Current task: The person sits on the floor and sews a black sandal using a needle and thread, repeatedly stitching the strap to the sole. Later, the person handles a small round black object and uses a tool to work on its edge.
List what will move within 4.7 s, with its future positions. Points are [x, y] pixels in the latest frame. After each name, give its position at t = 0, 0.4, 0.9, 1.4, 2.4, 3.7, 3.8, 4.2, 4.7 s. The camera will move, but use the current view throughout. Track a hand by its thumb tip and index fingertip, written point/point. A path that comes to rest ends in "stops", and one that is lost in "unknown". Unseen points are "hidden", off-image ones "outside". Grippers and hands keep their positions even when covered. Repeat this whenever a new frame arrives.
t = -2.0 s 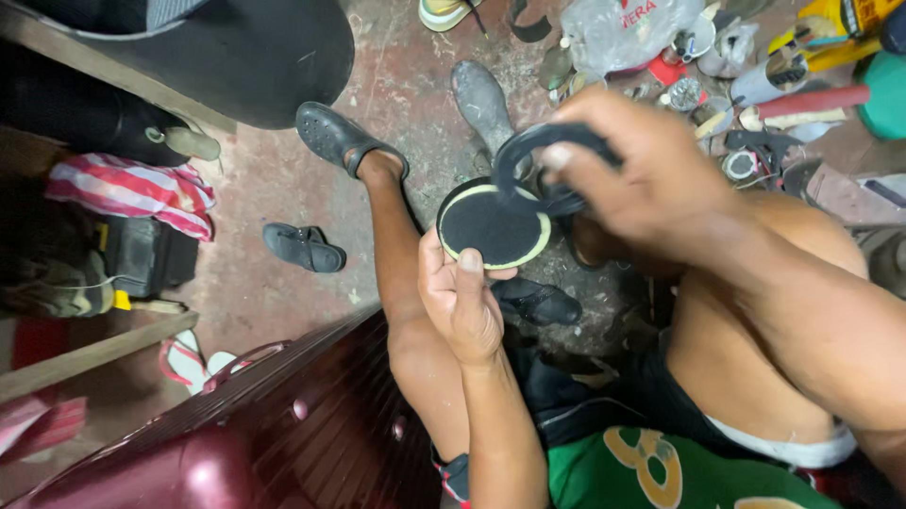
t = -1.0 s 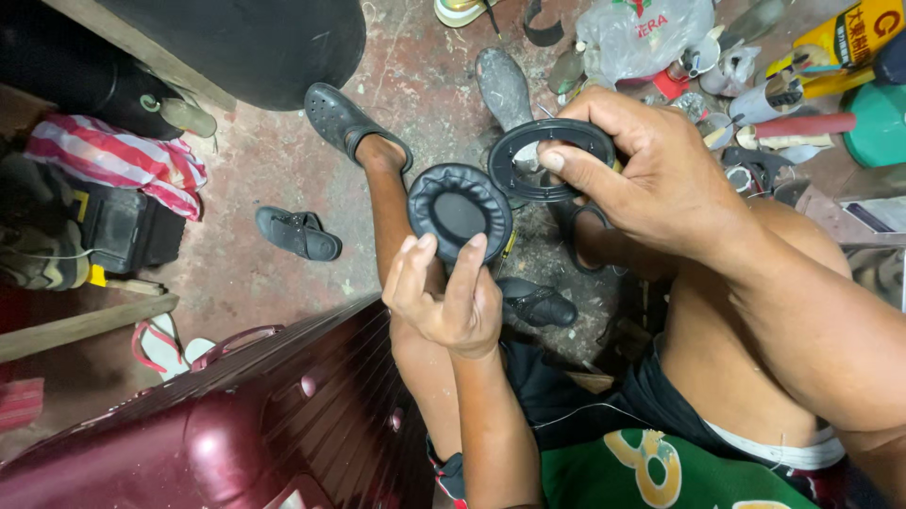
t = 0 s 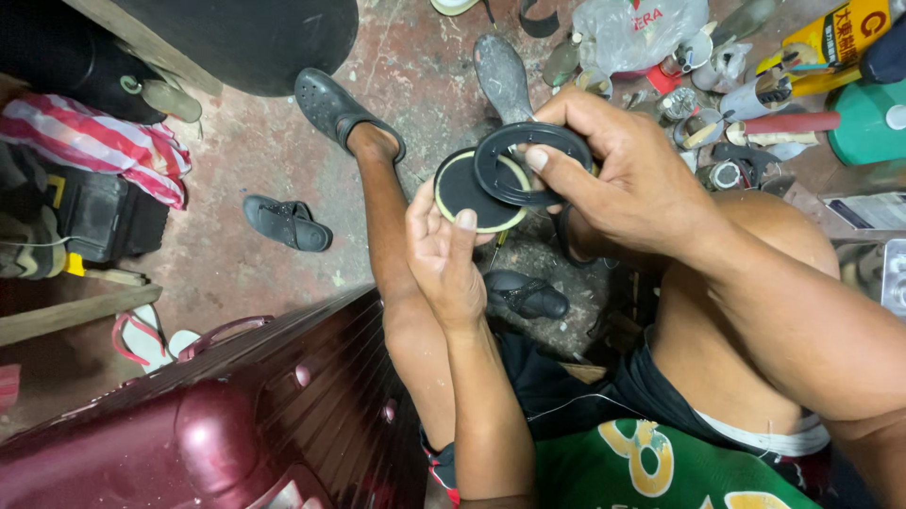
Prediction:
black plastic oval ring: [532, 164] [518, 183] [526, 172] [510, 190] [467, 209] [476, 201] [476, 200] [481, 150] [505, 138]
awl with yellowish handle: hidden hidden hidden hidden [533, 217] [530, 208] [530, 207] [545, 177] [540, 174]
left hand: [468, 214]/[437, 176] [480, 219]/[455, 171] [469, 218]/[438, 172] [471, 220]/[444, 170] [447, 235]/[422, 188] [445, 224]/[425, 181] [445, 224]/[425, 181] [437, 222]/[420, 181] [438, 218]/[416, 178]
right hand: [530, 158]/[534, 148] [514, 173]/[517, 163] [521, 161]/[526, 157] [514, 174]/[513, 169] [498, 248]/[491, 211] [502, 242]/[483, 158] [500, 244]/[481, 157] [512, 183]/[506, 176] [541, 141]/[525, 140]

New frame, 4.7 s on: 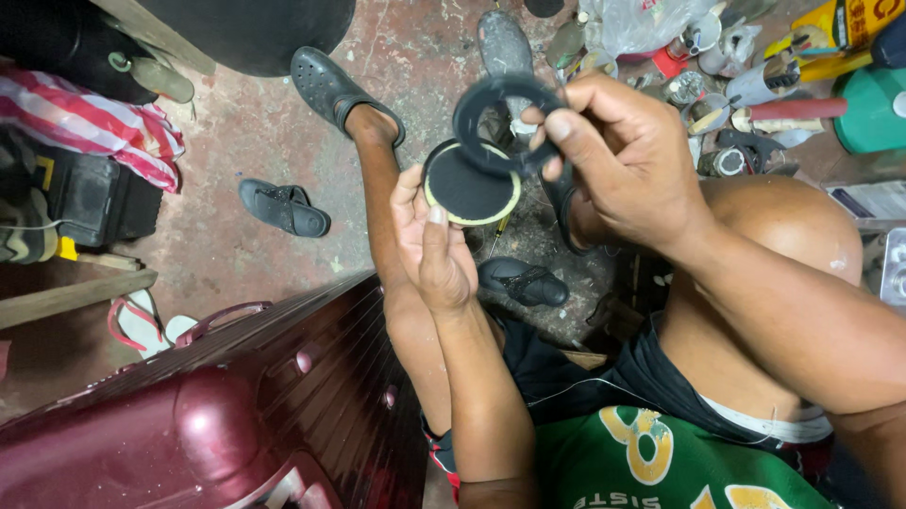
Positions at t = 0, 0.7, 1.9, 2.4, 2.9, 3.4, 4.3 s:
black oval ear cushion with pale rim: [471, 181] [469, 181] [475, 198] [475, 212] [457, 213] [455, 213] [471, 215]
black plastic oval ring: [510, 124] [480, 191] [476, 214] [475, 229] [456, 230] [458, 228] [474, 221]
awl with yellowish handle: [545, 161] [538, 158] [541, 176] [535, 188] [535, 189] [530, 190] [521, 187]
left hand: [440, 207]/[418, 166] [430, 220]/[418, 175] [462, 221]/[428, 174] [469, 231]/[440, 196] [441, 218]/[424, 191] [448, 213]/[418, 188] [482, 208]/[443, 176]
right hand: [546, 127]/[530, 127] [503, 173]/[503, 153] [502, 212]/[499, 172] [502, 230]/[495, 183] [500, 221]/[498, 190] [500, 212]/[504, 197] [498, 195]/[500, 184]

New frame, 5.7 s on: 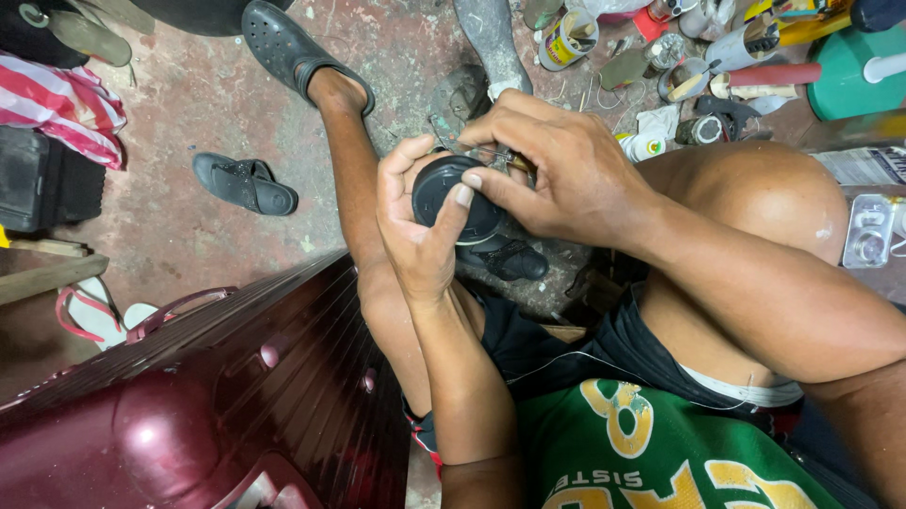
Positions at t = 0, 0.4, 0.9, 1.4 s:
awl with yellowish handle: [510, 158] [514, 155] [524, 138] [518, 146]
right hand: [476, 178]/[478, 146] [482, 167]/[491, 156] [487, 149]/[490, 135] [478, 166]/[481, 143]

